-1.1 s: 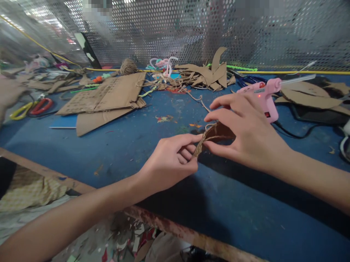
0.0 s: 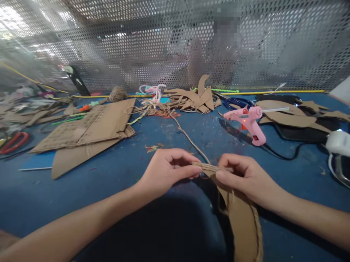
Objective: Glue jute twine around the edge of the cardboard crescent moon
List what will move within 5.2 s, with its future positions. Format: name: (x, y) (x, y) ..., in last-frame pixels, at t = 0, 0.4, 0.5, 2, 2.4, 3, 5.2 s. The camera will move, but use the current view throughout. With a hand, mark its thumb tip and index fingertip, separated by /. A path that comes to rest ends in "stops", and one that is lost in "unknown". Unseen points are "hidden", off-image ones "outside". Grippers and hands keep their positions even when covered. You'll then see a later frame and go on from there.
cardboard crescent moon: (241, 215) (240, 217) (239, 218) (218, 211) (220, 210) (224, 217) (228, 216)
pink hot glue gun: (248, 120) (248, 120) (248, 120) (249, 120) (273, 174) (245, 177) hidden
left hand: (203, 171)/(201, 167) (204, 170)/(201, 167) (205, 168)/(204, 163) (197, 183)/(202, 167) (194, 168)/(197, 164) (196, 173)/(197, 170) (196, 173)/(196, 170)
right hand: (213, 173)/(226, 182) (213, 178)/(226, 184) (214, 177)/(225, 184) (247, 128)/(254, 137) (256, 188)/(244, 179) (235, 186)/(256, 192) unknown

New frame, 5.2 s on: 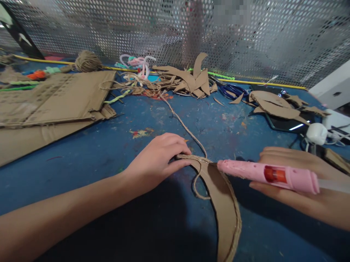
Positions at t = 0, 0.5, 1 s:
cardboard crescent moon: (225, 204) (230, 201) (237, 179)
jute twine strand: (203, 156) (204, 155) (197, 139)
left hand: (192, 162)/(191, 158) (192, 162)/(190, 159) (191, 146)/(184, 142)

